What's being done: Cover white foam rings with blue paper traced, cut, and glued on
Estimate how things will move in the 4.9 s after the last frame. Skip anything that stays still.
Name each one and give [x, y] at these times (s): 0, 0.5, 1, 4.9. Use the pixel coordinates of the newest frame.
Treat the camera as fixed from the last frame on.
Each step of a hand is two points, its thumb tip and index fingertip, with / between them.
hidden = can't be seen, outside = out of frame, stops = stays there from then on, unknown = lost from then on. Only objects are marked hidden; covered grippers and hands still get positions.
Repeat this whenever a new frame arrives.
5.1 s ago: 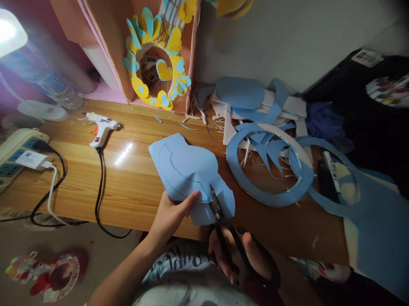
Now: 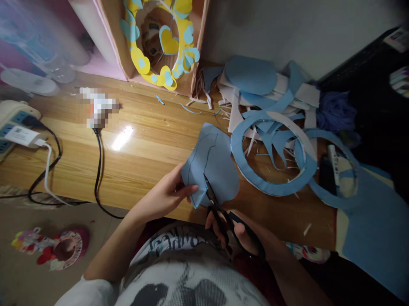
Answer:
left hand: [199, 186]/[200, 172] [200, 187]/[201, 170] [205, 186]/[200, 175] [199, 171]/[191, 182]
right hand: [244, 225]/[211, 234] [246, 228]/[216, 236] [239, 227]/[214, 233] [235, 220]/[204, 231]

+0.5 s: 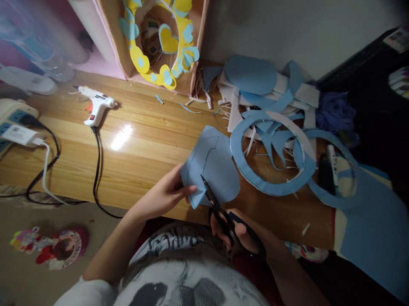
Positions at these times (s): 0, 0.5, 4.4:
left hand: [199, 186]/[200, 170] [204, 186]/[199, 175] [198, 170]/[190, 181]
right hand: [245, 228]/[215, 235] [238, 227]/[213, 232] [234, 219]/[203, 230]

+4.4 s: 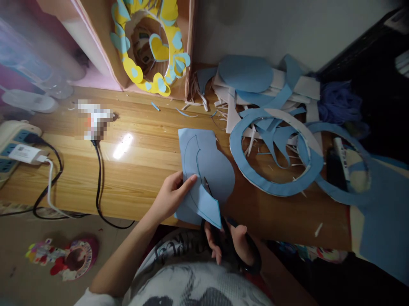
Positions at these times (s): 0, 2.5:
blue paper sheet with traced outline: [204, 174] [207, 184]
right hand: [238, 226]/[208, 238] [242, 225]/[219, 253]

